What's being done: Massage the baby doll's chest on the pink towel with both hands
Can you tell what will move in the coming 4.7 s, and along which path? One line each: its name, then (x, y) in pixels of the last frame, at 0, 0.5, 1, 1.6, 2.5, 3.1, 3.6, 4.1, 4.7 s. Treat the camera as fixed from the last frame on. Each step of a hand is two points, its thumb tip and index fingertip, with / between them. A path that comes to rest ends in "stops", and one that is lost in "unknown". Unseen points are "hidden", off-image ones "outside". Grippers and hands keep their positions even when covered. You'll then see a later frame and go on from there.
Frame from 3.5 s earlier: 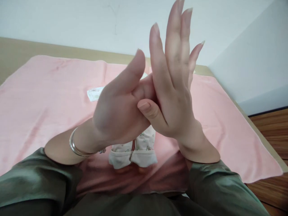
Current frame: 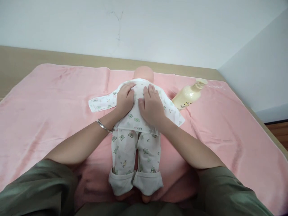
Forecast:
left hand: (131, 90)/(136, 85) (132, 90)/(137, 85) (132, 90)/(137, 85) (134, 91)/(137, 84) (139, 95)/(140, 86) (140, 95)/(139, 85) (138, 92)/(138, 84) unknown
right hand: (141, 98)/(143, 86) (142, 94)/(148, 83) (141, 94)/(143, 82) (142, 93)/(145, 82) (142, 93)/(143, 83) (146, 93)/(147, 84) (145, 95)/(144, 91) (140, 100)/(142, 89) (143, 96)/(145, 86)

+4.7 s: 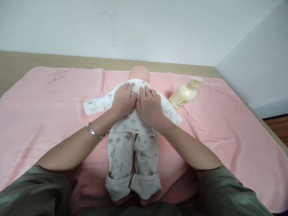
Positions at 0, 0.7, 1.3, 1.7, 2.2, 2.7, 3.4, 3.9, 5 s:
right hand: (138, 97)/(140, 87) (139, 96)/(139, 84) (136, 93)/(141, 82) (136, 93)/(141, 83) (137, 94)/(140, 83) (138, 94)/(139, 83) (137, 93)/(140, 83) (136, 93)/(140, 83) (141, 92)/(140, 84)

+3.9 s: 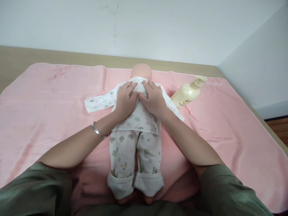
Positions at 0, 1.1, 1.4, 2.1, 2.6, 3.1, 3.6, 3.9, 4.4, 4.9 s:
right hand: (139, 92)/(142, 81) (144, 90)/(143, 82) (139, 100)/(141, 87) (140, 98)/(140, 87) (139, 99)/(140, 86) (140, 96)/(144, 85) (142, 92)/(144, 81) (141, 93)/(144, 81) (142, 94)/(144, 83) (142, 91)/(145, 80)

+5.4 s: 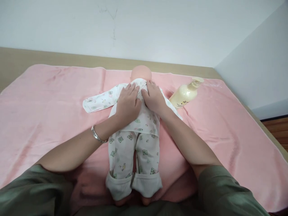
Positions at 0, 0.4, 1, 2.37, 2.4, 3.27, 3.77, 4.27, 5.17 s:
left hand: (136, 97)/(139, 86) (133, 93)/(136, 85) (131, 90)/(134, 83) stops
right hand: (143, 89)/(145, 81) (138, 96)/(140, 84) (138, 97)/(139, 86) (138, 90)/(139, 77) (139, 88)/(140, 74) (138, 88)/(139, 74) (135, 96)/(134, 85) (168, 71)/(165, 46) (175, 66)/(174, 79)

